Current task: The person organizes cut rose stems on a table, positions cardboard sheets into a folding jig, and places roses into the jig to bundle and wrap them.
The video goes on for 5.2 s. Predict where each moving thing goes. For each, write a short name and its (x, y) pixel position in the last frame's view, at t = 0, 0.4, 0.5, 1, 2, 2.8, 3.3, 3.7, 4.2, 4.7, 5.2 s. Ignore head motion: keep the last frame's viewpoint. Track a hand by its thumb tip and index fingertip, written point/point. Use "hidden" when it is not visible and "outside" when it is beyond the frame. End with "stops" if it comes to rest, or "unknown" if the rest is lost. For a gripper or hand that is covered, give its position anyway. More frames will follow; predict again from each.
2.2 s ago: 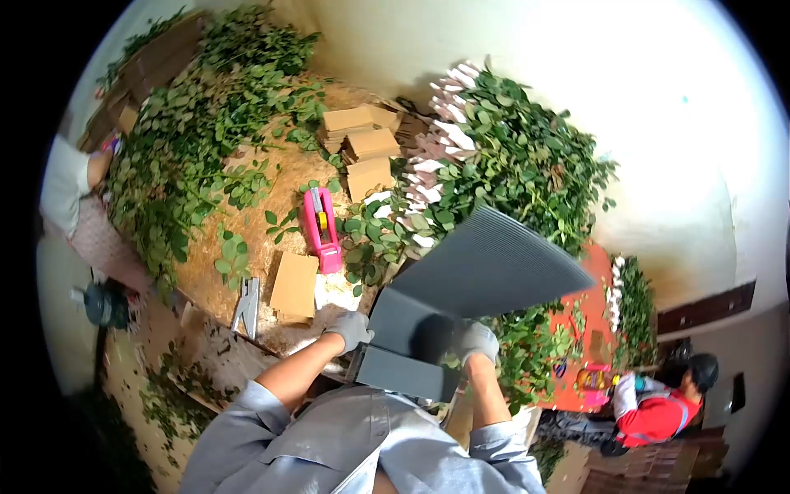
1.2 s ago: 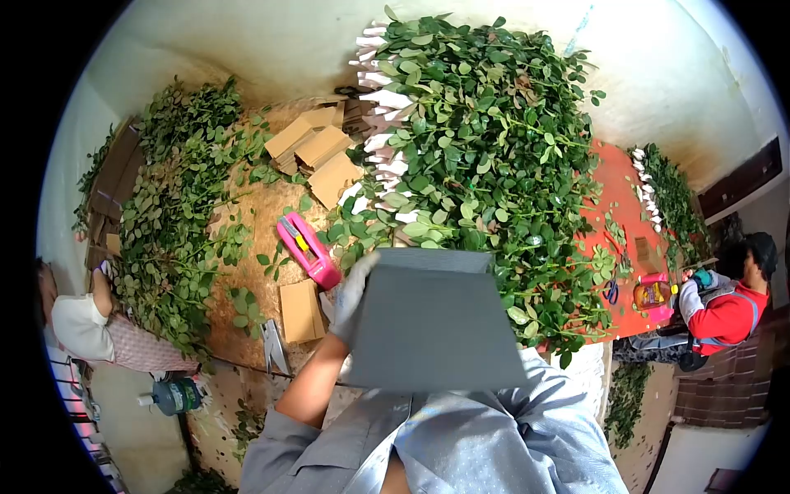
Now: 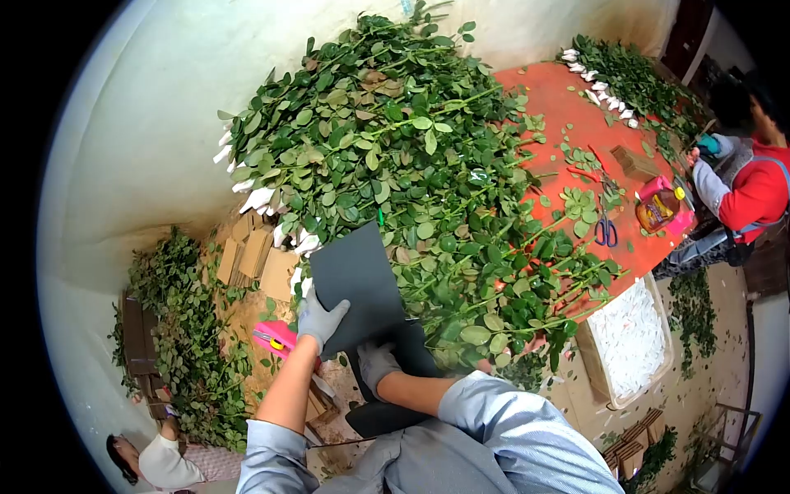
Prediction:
dark gray corrugated wrapping sheet: (374, 319) (346, 307) (341, 307) (356, 306) (381, 325) (382, 326) (364, 298) (358, 299) (372, 328) (379, 336) (387, 358)
left hand: (339, 300)/(318, 292) (266, 279)/(282, 270) (253, 283)/(272, 270) (309, 296)/(318, 289) unknown

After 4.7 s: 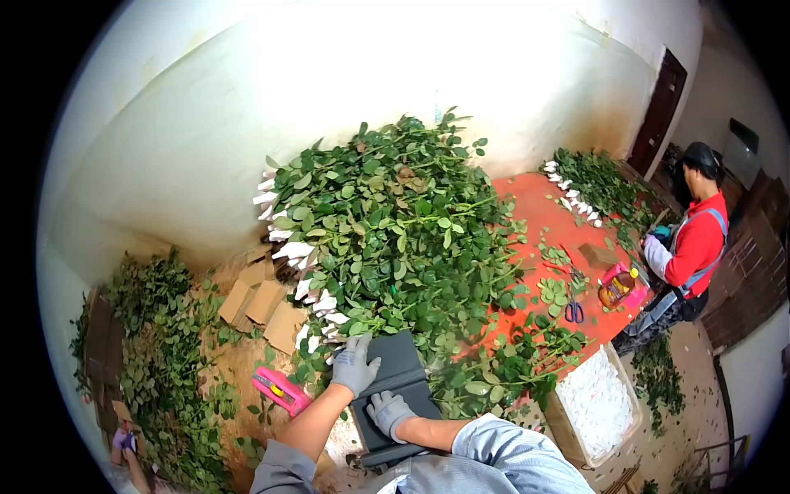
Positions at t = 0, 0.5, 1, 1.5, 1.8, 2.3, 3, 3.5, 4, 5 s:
dark gray corrugated wrapping sheet: (393, 388) (395, 410) (392, 407) (391, 412) (392, 409) (394, 405) (394, 404) (391, 398) (384, 395) (394, 401)
small brown cardboard piece: (300, 446) (300, 446) (300, 446) (292, 438) (268, 433) (378, 426) (379, 418) (385, 414) (375, 413) (379, 417)
left hand: (380, 359)/(372, 345) (381, 381)/(383, 375) (331, 381)/(328, 381) (316, 449)/(276, 442) (289, 444)/(247, 435) (373, 431)/(377, 426) (380, 445)/(373, 426) (395, 459)/(385, 436) stops
right hand: (377, 414)/(377, 408) (377, 415)/(375, 408) (383, 417)/(377, 407) (388, 420)/(378, 406) (387, 419)/(377, 404) (393, 422)/(379, 405) (384, 409)/(396, 412) (392, 413)/(401, 410) (387, 411)/(377, 405) (390, 311)/(402, 296)

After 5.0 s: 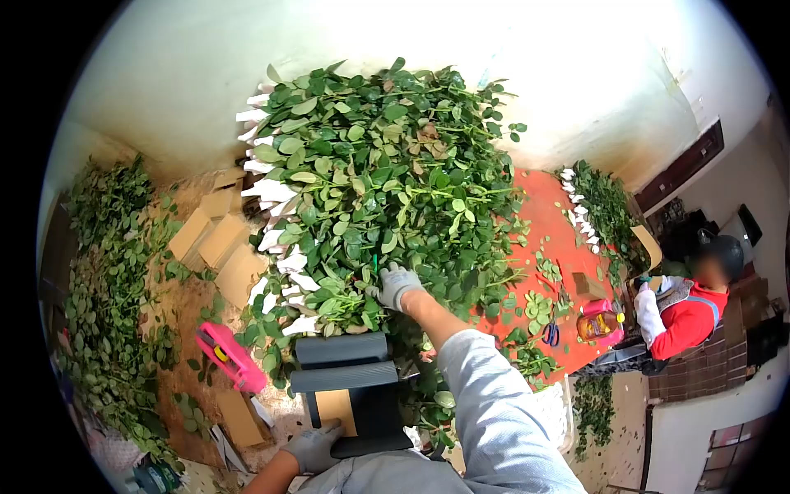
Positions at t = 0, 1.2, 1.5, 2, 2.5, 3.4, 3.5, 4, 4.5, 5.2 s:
leafy rose stem: (401, 294) (390, 271) (434, 225) (419, 383) (419, 383) (396, 418) (396, 417) (398, 418) (408, 419) (407, 419)
white bud sleeve: (293, 262) (294, 270) (305, 229) (266, 429) (322, 406) (329, 436) (330, 435) (278, 420) hidden hidden
left hand: (346, 460)/(340, 430) (330, 446)/(341, 433) (340, 458)/(342, 430) (345, 457)/(340, 430) (341, 458)/(339, 433) (315, 437)/(314, 427) (324, 442)/(319, 436) (276, 436)/(268, 428) (339, 460)/(343, 441) (341, 460)/(344, 443)
right hand: (368, 289)/(384, 272) (369, 262)/(369, 260) (425, 231)/(415, 218) (395, 395)/(398, 386) (407, 397)/(411, 391) (348, 434)/(337, 425) (348, 432)/(337, 423) (346, 427)/(337, 422) (350, 435)/(343, 427) (360, 239)/(358, 229)

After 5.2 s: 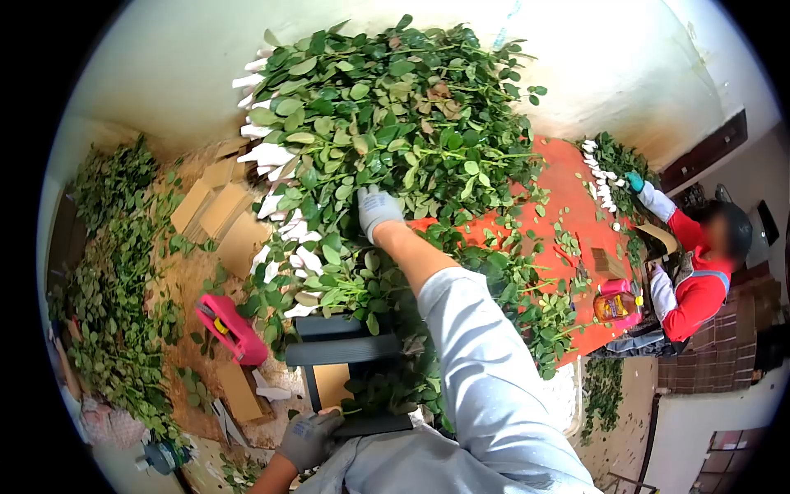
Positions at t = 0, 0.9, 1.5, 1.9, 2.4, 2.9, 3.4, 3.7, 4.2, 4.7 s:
leafy rose stem: (383, 207) (406, 267) (400, 229) (376, 215) (390, 385) (407, 375) (392, 386) stops
white bud sleeve: hidden (270, 317) (294, 269) (249, 224) (285, 412) (312, 386) (312, 395) (321, 398) (319, 398) hidden
left hand: (337, 438)/(341, 421) (333, 439)/(341, 420) (331, 437)/(338, 424) (335, 436)/(340, 422) (335, 437)/(338, 423) (333, 439)/(338, 423) (335, 436)/(339, 422) (335, 441)/(337, 422) (313, 403)/(311, 398) (316, 438)/(310, 415)
right hand: (365, 203)/(364, 192) (355, 270)/(343, 251) (380, 237)/(370, 223) (361, 237)/(349, 217) (374, 397)/(377, 389) (397, 382)/(397, 374) (355, 394)/(344, 380) (347, 396)/(338, 388) (346, 392)/(338, 383) (344, 396)/(340, 390)

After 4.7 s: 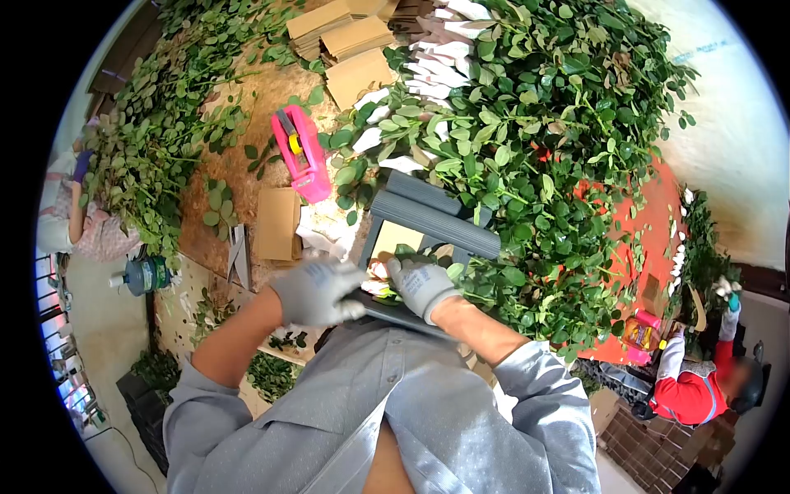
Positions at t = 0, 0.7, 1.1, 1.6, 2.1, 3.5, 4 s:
leafy rose stem: hidden hidden hidden (566, 88) (591, 172) (472, 272) (472, 267)
white bud sleeve: hidden hidden hidden (454, 38) (361, 166) (383, 254) (383, 248)
left hand: (358, 309)/(361, 280) (373, 319)/(393, 288) (371, 318)/(390, 291) (367, 319)/(388, 293) (370, 314)/(386, 289) (380, 270)/(382, 248) (365, 244)/(362, 238)
right hand: (401, 275)/(398, 267) (399, 276)/(388, 267) (491, 85)/(491, 63) (546, 81)/(551, 71) (530, 169)/(529, 144) (411, 263)/(403, 247) (415, 255)/(409, 242)

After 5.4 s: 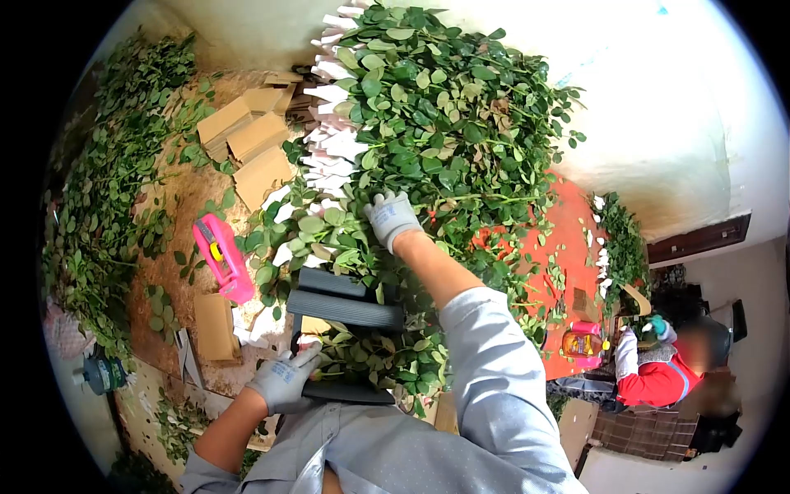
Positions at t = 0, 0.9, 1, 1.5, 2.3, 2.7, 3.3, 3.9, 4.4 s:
leafy rose stem: (397, 212) (414, 329) (413, 331) (397, 338) (392, 337) (393, 337) (393, 342) (391, 349) (391, 349)
white bud sleeve: (323, 207) (308, 330) (307, 331) (308, 328) (308, 328) (253, 318) hidden hidden hidden
left hand: (305, 397)/(319, 362) (314, 400)/(315, 363) (314, 401)/(316, 363) (312, 399)/(317, 362) (291, 332)/(293, 328) (245, 325)/(244, 322) (303, 365)/(319, 346) (313, 374)/(319, 347) (314, 374)/(318, 347)
right hand: (375, 216)/(374, 211) (416, 340)/(416, 333) (416, 341)/(419, 331) (331, 333)/(326, 319) (334, 330)/(326, 315) (335, 330)/(327, 315) (331, 334)/(324, 317) (383, 181)/(379, 167) (401, 180)/(400, 177)

